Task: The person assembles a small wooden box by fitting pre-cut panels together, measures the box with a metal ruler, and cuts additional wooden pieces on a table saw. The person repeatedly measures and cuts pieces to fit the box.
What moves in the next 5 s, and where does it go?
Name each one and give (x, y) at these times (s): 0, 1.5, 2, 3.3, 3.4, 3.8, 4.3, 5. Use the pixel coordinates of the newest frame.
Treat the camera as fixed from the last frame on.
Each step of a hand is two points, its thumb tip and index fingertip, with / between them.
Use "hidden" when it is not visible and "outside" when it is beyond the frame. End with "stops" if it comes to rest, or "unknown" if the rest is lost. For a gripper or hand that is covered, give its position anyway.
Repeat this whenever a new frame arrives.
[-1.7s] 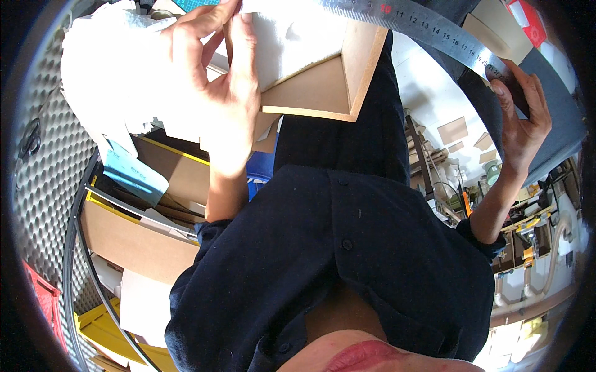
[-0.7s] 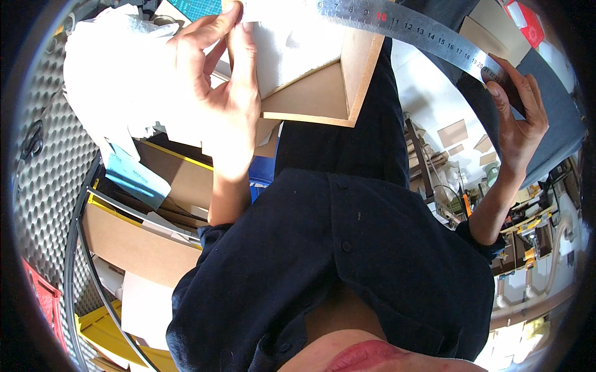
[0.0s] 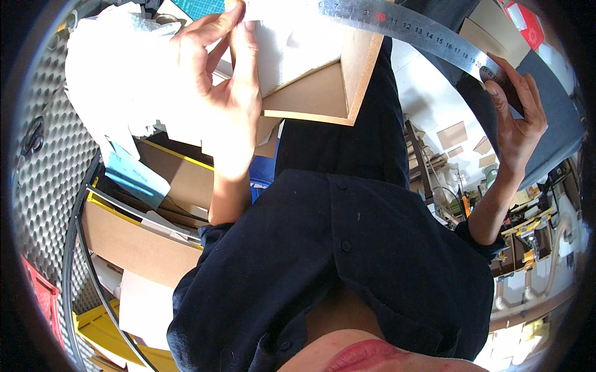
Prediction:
metal ruler: (419, 31) (419, 29) (421, 37) (436, 43) (428, 43) (374, 19) (367, 22) (371, 26)
small open wooden box: (311, 55) (310, 57) (309, 52) (264, 39) (264, 39) (277, 33) (279, 35) (278, 42)
left hand: (248, 28)/(230, 17) (247, 27)/(232, 18) (250, 34)/(239, 23) outside (218, 10)/outside (222, 45)/(199, 34) (213, 43)/(200, 35) (207, 44)/(198, 36)
right hand: (481, 88)/(491, 62) (481, 86)/(491, 61) (478, 87)/(490, 60) (495, 95)/(505, 76) (488, 88)/(498, 67) (464, 63)/(473, 37) (460, 72)/(471, 44) (454, 75)/(468, 47)

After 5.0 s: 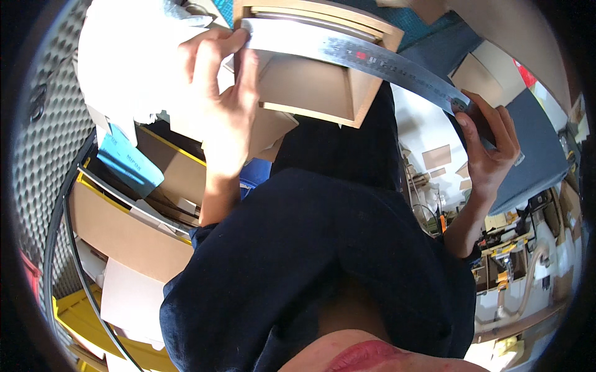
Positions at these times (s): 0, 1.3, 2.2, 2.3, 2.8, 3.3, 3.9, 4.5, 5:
metal ruler: (396, 69) (396, 67) (396, 67) (396, 67) (397, 67) (397, 66) (398, 65) outside hidden
small open wooden box: (312, 63) (310, 66) (310, 66) (310, 66) (311, 66) (312, 65) (312, 62) (316, 44) hidden
left hand: (245, 49)/(241, 40) (249, 45)/(239, 36) (249, 43)/(237, 40) (249, 44)/(237, 40) (250, 43)/(237, 40) (250, 42)/(238, 41) (254, 40)/(233, 26) (235, 34)/(213, 22) (516, 353)/(522, 354)
right hand: (452, 116)/(468, 94) (455, 114)/(468, 91) (455, 113)/(468, 90) (456, 113)/(468, 90) (456, 112)/(469, 89) (456, 112)/(468, 88) (453, 108)/(460, 90) outside (456, 217)/(462, 213)

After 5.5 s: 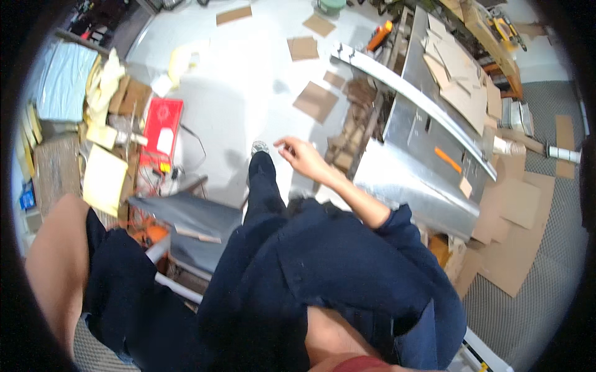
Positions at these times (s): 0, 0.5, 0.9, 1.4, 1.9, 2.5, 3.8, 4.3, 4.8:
small rectangular MDF panel: (334, 80) (334, 80) (334, 80) (334, 80) (338, 83) (326, 58) (390, 116) stops
right hand: (281, 151)/(277, 144) (316, 115)/(318, 113) (303, 85)/(308, 86) (324, 84)/(327, 96) (332, 83)/(350, 93) (319, 63)/(315, 68) (364, 108)/(362, 102) stops

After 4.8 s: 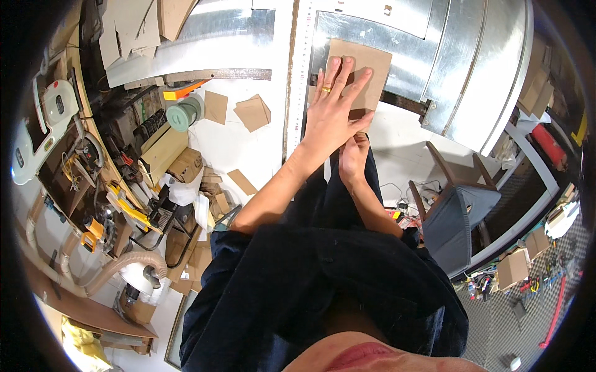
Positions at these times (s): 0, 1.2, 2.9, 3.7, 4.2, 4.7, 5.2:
small rectangular MDF panel: (356, 82) (372, 62) stops
aluminium saw fence with measuring scale: (294, 60) (295, 49) (299, 50) (313, 55) (311, 59) (309, 66) (309, 68)
left hand: (372, 115)/(372, 73) (288, 31)/(286, 2) unknown
right hand: (346, 126)/(339, 121) (289, 130)/(310, 121) (285, 132)/(304, 122) (297, 126)/(324, 107) (296, 130)/(325, 110) stops

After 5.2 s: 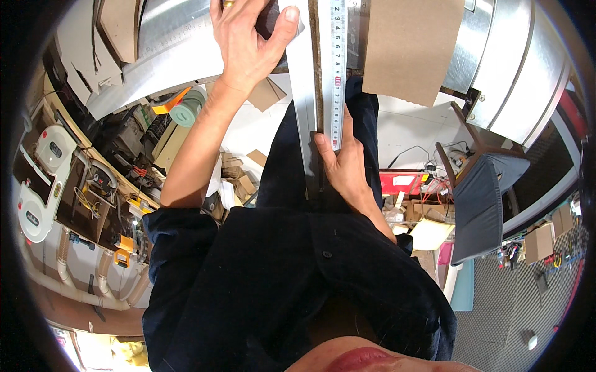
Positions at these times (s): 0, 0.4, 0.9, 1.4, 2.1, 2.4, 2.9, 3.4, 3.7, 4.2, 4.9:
small rectangular MDF panel: (412, 48) (412, 48) (412, 48) (412, 48) outside hidden hidden hidden hidden hidden hidden
aluminium saw fence with measuring scale: (316, 46) (316, 47) (315, 46) (309, 24) outside stops
right hand: (313, 134)/(345, 99) (313, 134)/(345, 99) (313, 133)/(339, 105) (333, 131)/(353, 112) (515, 47)/(527, 39) (513, 49)/(528, 41) (508, 50)/(521, 41) (506, 48)/(519, 40) (511, 56)/(523, 45) (410, 55)/(437, 57) unknown

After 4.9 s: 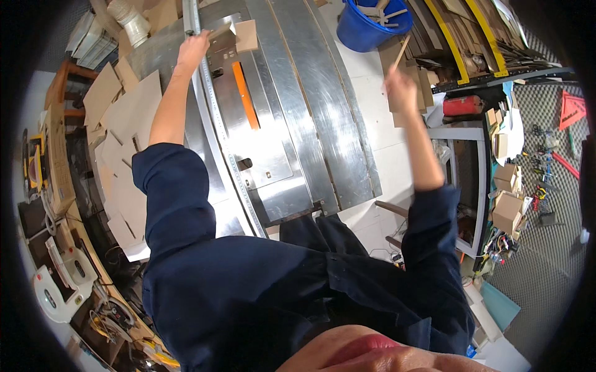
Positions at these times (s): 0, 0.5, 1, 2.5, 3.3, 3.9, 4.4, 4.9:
small rectangular MDF panel: (220, 35) (280, 143) (278, 194) stops
aluminium saw fence with measuring scale: (214, 130) (214, 130) (214, 130) (246, 218) (247, 219) stops
left hand: (203, 41)/(201, 36) (248, 104)/(254, 97) (219, 203)/(211, 190) (232, 216)/(220, 198) stops
right hand: (386, 78)/(384, 85) (301, 152)/(298, 154) (277, 212)/(279, 208) (255, 255)/(265, 237) stops

